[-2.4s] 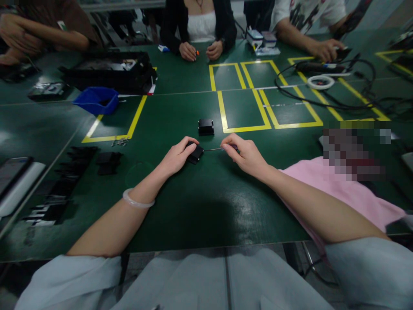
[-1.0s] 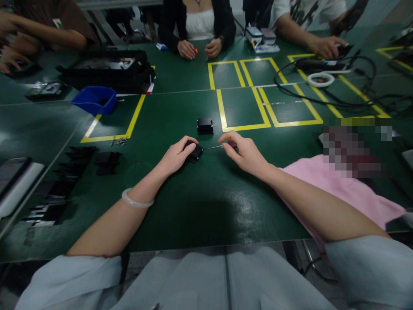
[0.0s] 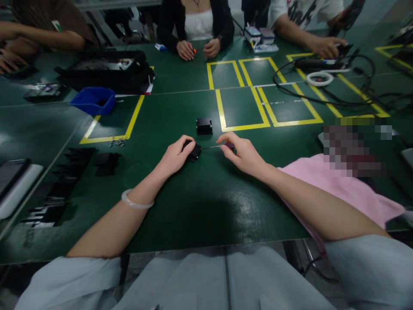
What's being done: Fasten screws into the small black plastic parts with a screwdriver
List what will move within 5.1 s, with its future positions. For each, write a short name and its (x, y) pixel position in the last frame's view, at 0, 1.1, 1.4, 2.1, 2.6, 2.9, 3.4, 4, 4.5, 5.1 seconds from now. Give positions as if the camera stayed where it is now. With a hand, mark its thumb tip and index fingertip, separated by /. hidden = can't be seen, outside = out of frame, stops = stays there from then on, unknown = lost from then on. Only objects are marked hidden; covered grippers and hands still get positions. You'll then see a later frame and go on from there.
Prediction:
small purple-handled screwdriver: (219, 146) (220, 148) (220, 148) (214, 137) (196, 132) (195, 129) (200, 134) (210, 132) (210, 131) (204, 129)
left hand: (195, 142)/(196, 145) (193, 141)/(198, 142) (194, 142)/(199, 141) (197, 145)/(203, 145) (202, 148)/(202, 145) (203, 151)/(201, 146) (203, 151)/(204, 149) (204, 148)/(204, 146) (201, 151)/(201, 147) (200, 153)/(201, 148)
right hand: (222, 147)/(217, 145) (220, 146)/(219, 148) (221, 148)/(219, 147) (210, 133)/(212, 135) (196, 127)/(194, 127) (197, 130)/(192, 126) (202, 135)/(196, 133) (212, 136)/(206, 136) (212, 133)/(207, 133) (202, 128)/(200, 131)

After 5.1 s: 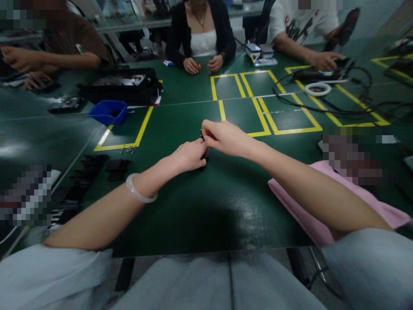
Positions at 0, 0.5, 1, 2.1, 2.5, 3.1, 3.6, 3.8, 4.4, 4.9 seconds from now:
small purple-handled screwdriver: (208, 138) (203, 138) (202, 138) (220, 137) (229, 142) stops
left hand: (204, 160)/(205, 155) (204, 159)/(204, 155) (206, 158)/(204, 155) (206, 156)/(204, 155) (161, 136)/(155, 138) (130, 148)/(126, 144) (132, 142)/(128, 140) (148, 136)/(145, 133) (199, 168)/(201, 157) (201, 165)/(199, 155)
right hand: (206, 137)/(204, 139) (201, 137)/(199, 136) (202, 139)/(198, 136) (216, 128)/(218, 130) (233, 131)/(236, 137) (232, 134)/(234, 141) (233, 134)/(234, 141) (233, 134)/(234, 141) (230, 138)/(233, 143) (230, 137)/(235, 141)

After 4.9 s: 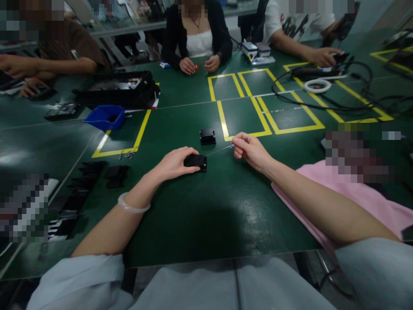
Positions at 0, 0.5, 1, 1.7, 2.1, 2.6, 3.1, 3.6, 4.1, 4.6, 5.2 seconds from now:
small purple-handled screwdriver: (229, 147) (228, 151) (228, 151) (228, 160) (228, 163) (228, 163) stops
left hand: (201, 168)/(199, 158) (203, 169)/(201, 157) (203, 159)/(207, 154) (209, 161)/(210, 154) (209, 163)/(210, 154) (212, 166)/(213, 156) (211, 164)/(212, 152) (210, 163)/(212, 151) (209, 162)/(211, 150) stops
right hand: (231, 139)/(235, 142) (226, 144)/(231, 148) (225, 146)/(230, 148) (224, 159)/(229, 162) (221, 162)/(227, 166) (221, 161)/(226, 163) (221, 161)/(224, 162) (224, 158)/(222, 159) stops

